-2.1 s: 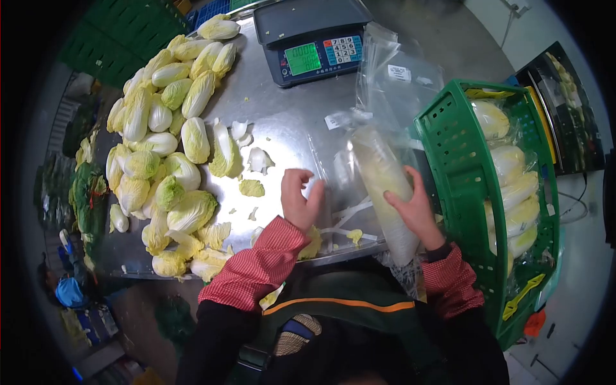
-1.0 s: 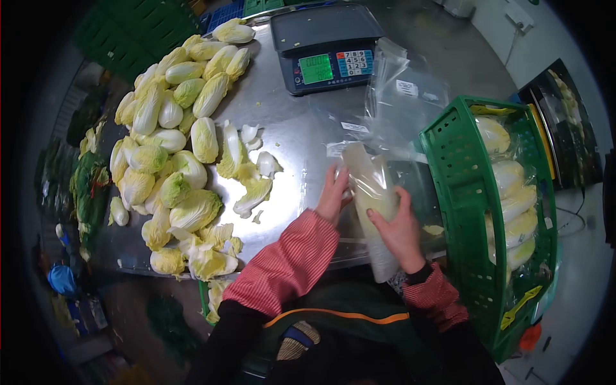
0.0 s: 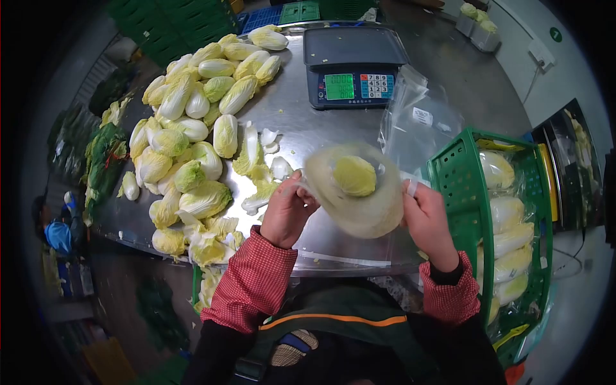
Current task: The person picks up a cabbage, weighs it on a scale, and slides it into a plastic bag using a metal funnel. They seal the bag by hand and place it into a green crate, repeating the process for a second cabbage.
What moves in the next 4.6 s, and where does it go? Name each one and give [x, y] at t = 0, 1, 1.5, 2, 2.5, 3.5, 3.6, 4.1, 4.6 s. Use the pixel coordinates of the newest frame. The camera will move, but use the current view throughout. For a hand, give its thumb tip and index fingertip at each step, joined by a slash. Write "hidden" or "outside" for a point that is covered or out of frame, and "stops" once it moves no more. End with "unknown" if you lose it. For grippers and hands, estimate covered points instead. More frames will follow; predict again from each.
small yellow-green napa cabbage: [354, 176] [350, 237] [354, 238] [350, 251] [348, 249] [353, 249] [352, 250] [352, 242] [542, 293]
translucent stained funnel sheet: [354, 191] [442, 131] [384, 151] stops
clear labelled plastic bag: [351, 183] [350, 245] [350, 249] [344, 269] [343, 269] [352, 248] [352, 251] [356, 246] [534, 289]
left hand: [299, 176]/[306, 187] [321, 273]/[321, 286] [310, 288]/[310, 294] [308, 298]/[304, 306] [303, 293]/[299, 302] [305, 242]/[305, 251] [313, 249]/[305, 251] [330, 248]/[330, 232] [512, 266]/[520, 253]
right hand: [395, 197]/[396, 201] [542, 320]/[561, 310] [379, 264]/[378, 271] [316, 322]/[317, 317] [366, 328]/[368, 326] [396, 258]/[395, 267] [388, 258]/[391, 267] [353, 257]/[371, 233] [547, 306]/[552, 286]

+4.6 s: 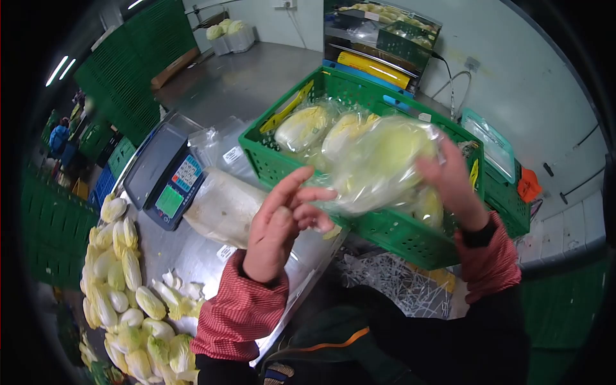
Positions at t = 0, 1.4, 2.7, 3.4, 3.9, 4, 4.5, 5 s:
large napa cabbage with green tip: [183, 356] [179, 359] [144, 253] [148, 167] [151, 167] [155, 177] [198, 228] [194, 224]
translucent stained funnel sheet: [225, 207] [225, 207] [225, 207] [225, 207] [225, 207] [225, 212] [214, 227] [218, 228]
left hand: [287, 205]/[310, 176] [188, 374]/[196, 367] [159, 297]/[172, 287] [167, 289]/[171, 291] [195, 236]/[194, 227] [194, 233]/[192, 228] [198, 248]/[194, 245] [203, 247]/[190, 235]
right hand: [414, 156]/[405, 135] [175, 351]/[173, 337] [148, 256]/[153, 236] [142, 156]/[161, 131] [144, 165]/[163, 149] [154, 173]/[166, 157] [203, 213]/[202, 184] [211, 237]/[208, 206]

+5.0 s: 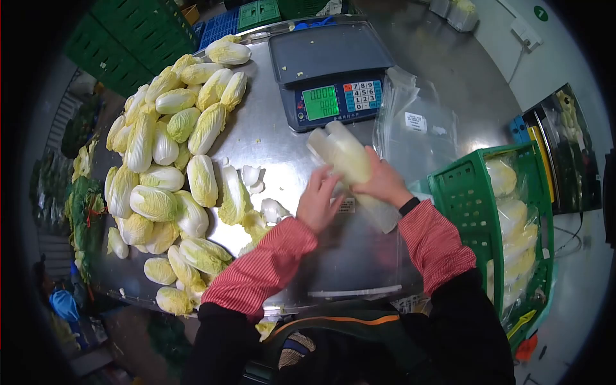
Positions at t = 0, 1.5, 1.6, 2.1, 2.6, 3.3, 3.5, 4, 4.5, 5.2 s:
large napa cabbage with green tip: [350, 164] [383, 262] [383, 261] [366, 262] [387, 242] [368, 269] [368, 273] [367, 272] [365, 288] [364, 281]
translucent stained funnel sheet: [353, 176] [381, 261] [380, 260] [364, 264] [388, 231] [479, 186] [389, 185] [371, 173] stops
clear labelled plastic bag: hidden [364, 227] [369, 232] [364, 239] [396, 260] [373, 282] [366, 285] [370, 292] [365, 309] [366, 295]
left hand: [344, 198]/[339, 174] [377, 261]/[381, 253] [353, 240]/[341, 223] [334, 270]/[345, 279] [330, 249]/[356, 262] [345, 307]/[357, 317] [336, 316]/[342, 322] [326, 320]/[325, 327] [332, 328]/[332, 337] [315, 328]/[311, 319]
right hand: [352, 188]/[370, 153] [380, 286]/[401, 246] [382, 282]/[405, 247] [398, 269]/[393, 270] [450, 251]/[457, 253] [546, 349]/[563, 331] [413, 289]/[435, 270] [411, 295]/[415, 301] [345, 359]/[347, 354] [428, 336]/[432, 325]

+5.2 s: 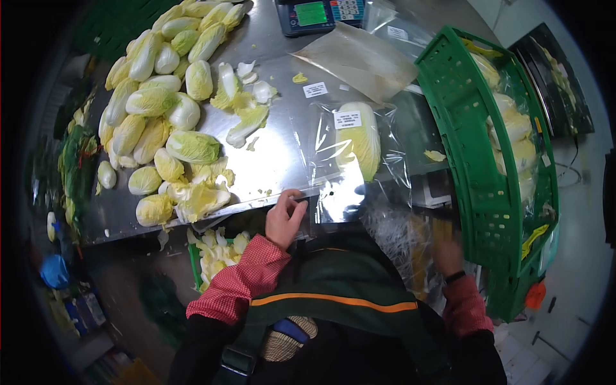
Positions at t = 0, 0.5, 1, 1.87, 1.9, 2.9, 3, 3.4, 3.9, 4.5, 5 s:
large napa cabbage with green tip: [358, 141] [360, 136] [370, 122] [364, 159] [361, 159] [335, 163] [336, 162] [340, 170] [343, 173] [353, 184] [355, 185]
clear labelled plastic bag: [361, 159] [366, 141] [378, 113] [367, 158] [365, 158] [330, 169] [330, 172] [343, 191] [347, 202] [367, 210] [363, 210]
left hand: [305, 205]/[300, 195] [307, 160]/[303, 158] [304, 83]/[303, 90] [300, 153]/[302, 164] [295, 154]/[297, 165] [277, 183]/[276, 185] [277, 202]/[274, 200] [291, 253]/[294, 248] [298, 254]/[299, 252] [334, 254]/[334, 246] [331, 229]/[329, 230]
right hand: [436, 247]/[439, 234] [426, 165]/[434, 161] [446, 92]/[440, 100] [430, 152]/[429, 163] [431, 153]/[430, 164] [379, 216]/[380, 210] [386, 220]/[388, 216] [405, 250]/[400, 244] [410, 246]/[409, 237] [363, 275]/[356, 263] [351, 276]/[352, 271]

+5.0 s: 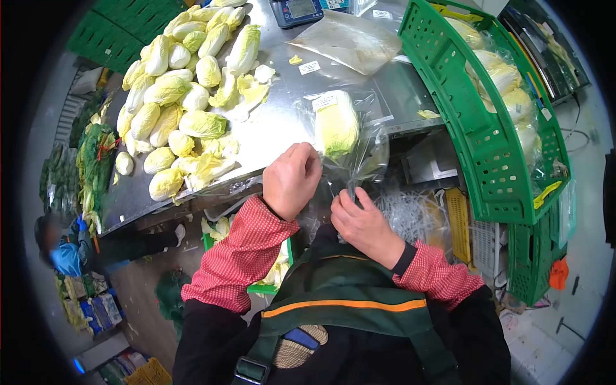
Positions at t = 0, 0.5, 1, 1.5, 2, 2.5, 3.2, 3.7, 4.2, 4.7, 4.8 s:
clear labelled plastic bag: [345, 142] [349, 145] [355, 150] [350, 144] [350, 148] [351, 148] [358, 150] [354, 144] [352, 148] stops
left hand: [314, 160]/[312, 160] [324, 149]/[318, 151] [333, 183]/[330, 181] [344, 192]/[341, 190] [333, 127]/[343, 117] [336, 128]/[346, 118] [340, 128]/[349, 118] [342, 127]/[352, 117] [316, 132]/[308, 128] [302, 177]/[298, 188] [296, 177]/[294, 186]
right hand: [343, 219]/[343, 212] [348, 227]/[352, 216] [362, 242]/[366, 217] [354, 199]/[359, 191] [343, 148]/[344, 164] [339, 155]/[339, 168] [368, 229]/[382, 238] [343, 157]/[345, 171] [386, 249]/[396, 252] [410, 157]/[412, 171] [412, 165]/[415, 170]

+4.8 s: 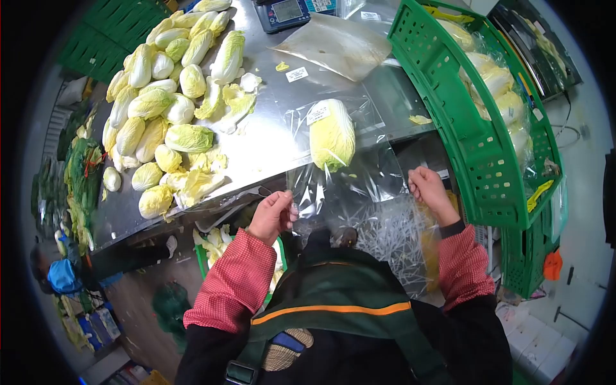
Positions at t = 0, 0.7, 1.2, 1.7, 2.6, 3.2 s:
large napa cabbage with green tip: [331, 135] [329, 125] [332, 137] [322, 129] [527, 162] [520, 176]
clear labelled plastic bag: [344, 159] [333, 129] [334, 140] [324, 133] [525, 165] [520, 176]
left hand: [289, 193]/[288, 202] [279, 155]/[277, 161] [291, 142]/[287, 153] [302, 137]/[308, 132] [535, 160]/[525, 142] [507, 86]/[504, 77]
right hand: [406, 174]/[409, 179] [394, 153]/[404, 151] [374, 143]/[379, 153] [339, 131]/[344, 106] [552, 150]/[547, 164] [536, 167]/[537, 172]

